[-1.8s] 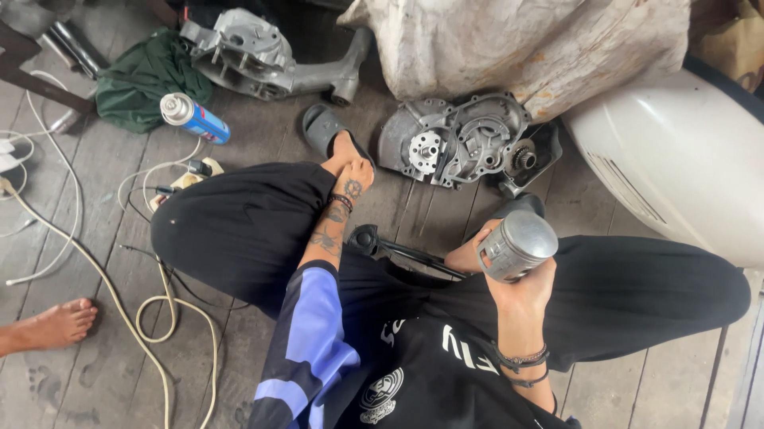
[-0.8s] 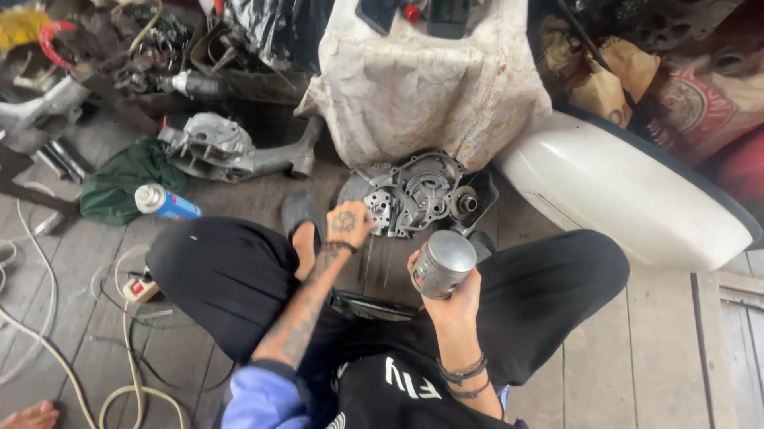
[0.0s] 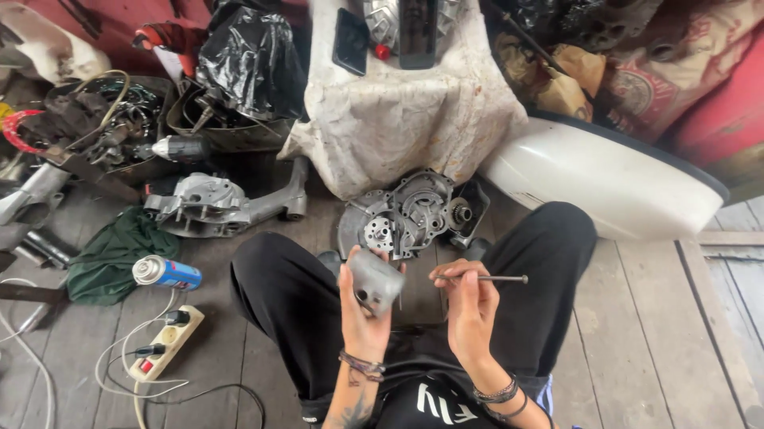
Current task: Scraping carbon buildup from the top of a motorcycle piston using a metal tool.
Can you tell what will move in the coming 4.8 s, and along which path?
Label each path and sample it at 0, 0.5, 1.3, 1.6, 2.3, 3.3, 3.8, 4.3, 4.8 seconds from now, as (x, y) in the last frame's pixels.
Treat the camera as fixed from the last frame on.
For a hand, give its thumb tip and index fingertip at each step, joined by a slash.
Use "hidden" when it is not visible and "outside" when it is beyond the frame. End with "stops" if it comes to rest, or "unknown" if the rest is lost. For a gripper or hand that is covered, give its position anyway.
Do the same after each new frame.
silver metal piston: (375, 282) (378, 302) (398, 325) (387, 330) stops
long metal nail: (483, 279) (456, 308) (500, 343) (496, 353) (507, 350) (506, 347) (504, 349) (505, 342) (503, 339)
left hand: (344, 268)/(357, 250) (379, 303)/(357, 249) (367, 322)/(384, 263) (375, 339)/(382, 278) (387, 352)/(389, 287) (390, 359)/(393, 285) (390, 356)/(392, 282) stops
right hand: (467, 272)/(448, 277) (419, 309)/(403, 308) (466, 340)/(452, 335) (458, 349)/(449, 340) (459, 344)/(453, 342) (462, 347)/(456, 344) (461, 348)/(450, 351) (462, 342)/(457, 343) (460, 338)/(453, 341)

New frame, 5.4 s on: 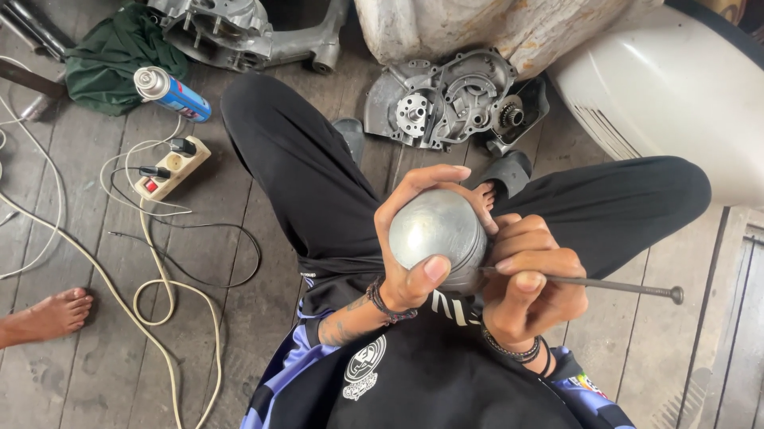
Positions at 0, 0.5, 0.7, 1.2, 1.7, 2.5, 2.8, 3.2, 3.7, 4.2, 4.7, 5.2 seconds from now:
silver metal piston: (438, 240) (439, 241) (444, 252) (432, 251) (429, 236) (430, 235) (431, 244) (431, 238) (437, 247) (436, 238) (453, 244) (457, 241)
long metal nail: (581, 281) (585, 282) (585, 268) (568, 287) (567, 280) (568, 268) (569, 285) (562, 273) (578, 275) (571, 259) (597, 264) (593, 290)
left hand: (447, 264)/(462, 172) (443, 265)/(465, 168) (431, 282)/(459, 170) (398, 277)/(417, 172) (417, 251)/(415, 181) (414, 246)/(424, 183) (419, 259)/(426, 192) (413, 247)/(425, 184) (423, 265)/(430, 193) (423, 249)/(429, 180) (417, 243)/(443, 161) (440, 237)/(452, 173)
right hand: (525, 267)/(514, 269) (527, 265)/(517, 267) (561, 268)/(535, 267) (528, 283)/(507, 276) (516, 261)/(496, 259) (520, 255)/(484, 252) (522, 277)/(486, 268) (516, 258)/(481, 257) (537, 259)/(498, 253) (531, 247)/(491, 250) (562, 256)/(518, 257) (547, 274)/(526, 274)

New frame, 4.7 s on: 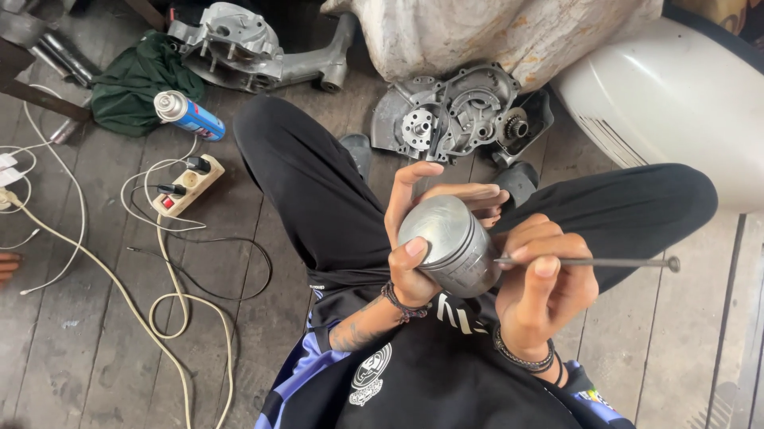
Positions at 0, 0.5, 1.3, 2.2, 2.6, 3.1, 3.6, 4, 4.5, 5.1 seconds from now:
silver metal piston: (448, 245) (452, 243) (446, 241) (444, 238) (439, 231) (442, 223) stops
long metal nail: (586, 262) (584, 288) (578, 283) (567, 287) (559, 285) (548, 307) (549, 308) (543, 314) (558, 314) (553, 312)
left hand: (413, 245)/(437, 167) (435, 238)/(446, 178) (432, 240)/(435, 184) (423, 230)/(431, 184) (429, 223)/(420, 179) (442, 217)/(432, 194) (448, 213)/(433, 192) (446, 216)/(434, 195) (455, 218)/(443, 196) (448, 218)/(439, 197)
right hand: (552, 255)/(512, 258) (539, 274)/(521, 274) (532, 262)/(512, 260) (521, 271)/(502, 268) (514, 264)/(497, 260) (505, 281)/(493, 272) (506, 280)/(495, 275) (503, 291)/(486, 283) (519, 289)/(497, 283) (511, 285)/(499, 278)

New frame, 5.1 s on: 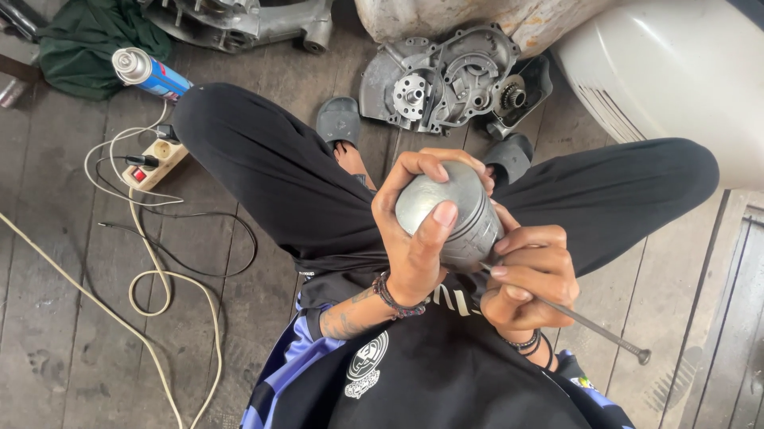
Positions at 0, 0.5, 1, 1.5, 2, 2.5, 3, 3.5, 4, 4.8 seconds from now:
silver metal piston: (449, 214) (450, 216) (449, 219) (451, 223) (454, 226) (448, 221) (505, 250) (504, 262) (500, 266) (493, 267)
long metal nail: (563, 310) (576, 301) (566, 305) (582, 284) (576, 269) (529, 253) (574, 259) (581, 271) (577, 287) (567, 278)
left hand: (454, 211)/(442, 184) (454, 212)/(443, 183) (449, 216)/(440, 187) (424, 195)/(439, 172) (410, 172)/(460, 162) (421, 207)/(449, 134) (524, 290)/(514, 209) (503, 307)/(517, 230) (523, 303)/(517, 239) (484, 331)/(495, 216)
right hand: (518, 281)/(503, 270) (534, 266)/(513, 263) (519, 272)/(500, 267) (557, 282)/(526, 275) (560, 262)/(550, 249) (485, 258)/(498, 218) (521, 226)/(540, 215) (538, 235)/(565, 234) (522, 269)/(570, 250) (503, 290)/(558, 246)

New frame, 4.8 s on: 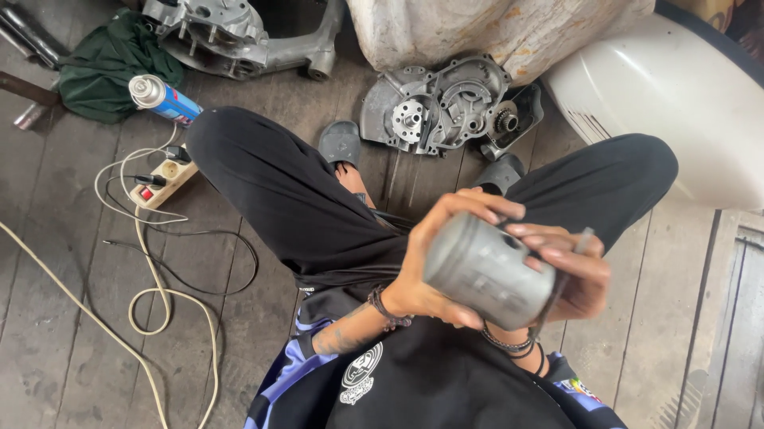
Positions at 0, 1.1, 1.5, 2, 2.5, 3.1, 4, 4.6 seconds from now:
silver metal piston: (491, 272) (441, 251) (438, 250) stops
long metal nail: (560, 284) (571, 312) (572, 299) (570, 284) (569, 289) (571, 274) (573, 268) (580, 254)
left hand: (481, 330)/(492, 223) (470, 301)/(433, 204) (476, 294)/(429, 212) (469, 281)/(425, 204) (469, 278)/(422, 205) (469, 270)/(428, 200) (463, 281)/(431, 205) (429, 272)/(434, 196)
right hand: (501, 295)/(552, 255) (549, 305)/(506, 285) (540, 294)/(504, 286) (542, 276)/(495, 274) (539, 281)/(498, 280) (536, 262)/(498, 268) (543, 260)/(506, 261) (571, 248)/(528, 254)

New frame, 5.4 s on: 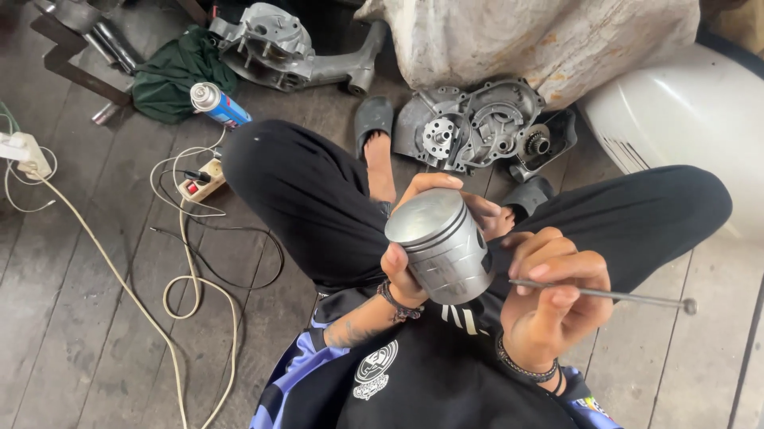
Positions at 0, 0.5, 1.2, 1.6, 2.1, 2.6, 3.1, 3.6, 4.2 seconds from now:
silver metal piston: (441, 247) (434, 224) (442, 145) (462, 128) (477, 121) (477, 110) (477, 111) (477, 111) (478, 118)
long metal nail: (600, 293) (578, 273) (536, 168) (547, 127) (555, 150) (571, 139) (571, 137) (575, 130) (575, 132)
left hand: (392, 249)/(454, 187) (398, 231)/(424, 145) (417, 144)/(461, 96) (444, 104)/(476, 96) (471, 111)/(485, 102) (481, 102)/(484, 97) (483, 104)/(485, 96) (483, 108)/(484, 98) (485, 114)/(487, 104)
right hand: (562, 286)/(540, 277) (529, 257)/(532, 238) (495, 145)/(476, 150) (513, 107)/(491, 125) (535, 136)/(512, 148) (540, 126)/(532, 144) (539, 125)/(535, 142) (543, 118)/(541, 133) (548, 115)/(523, 139)

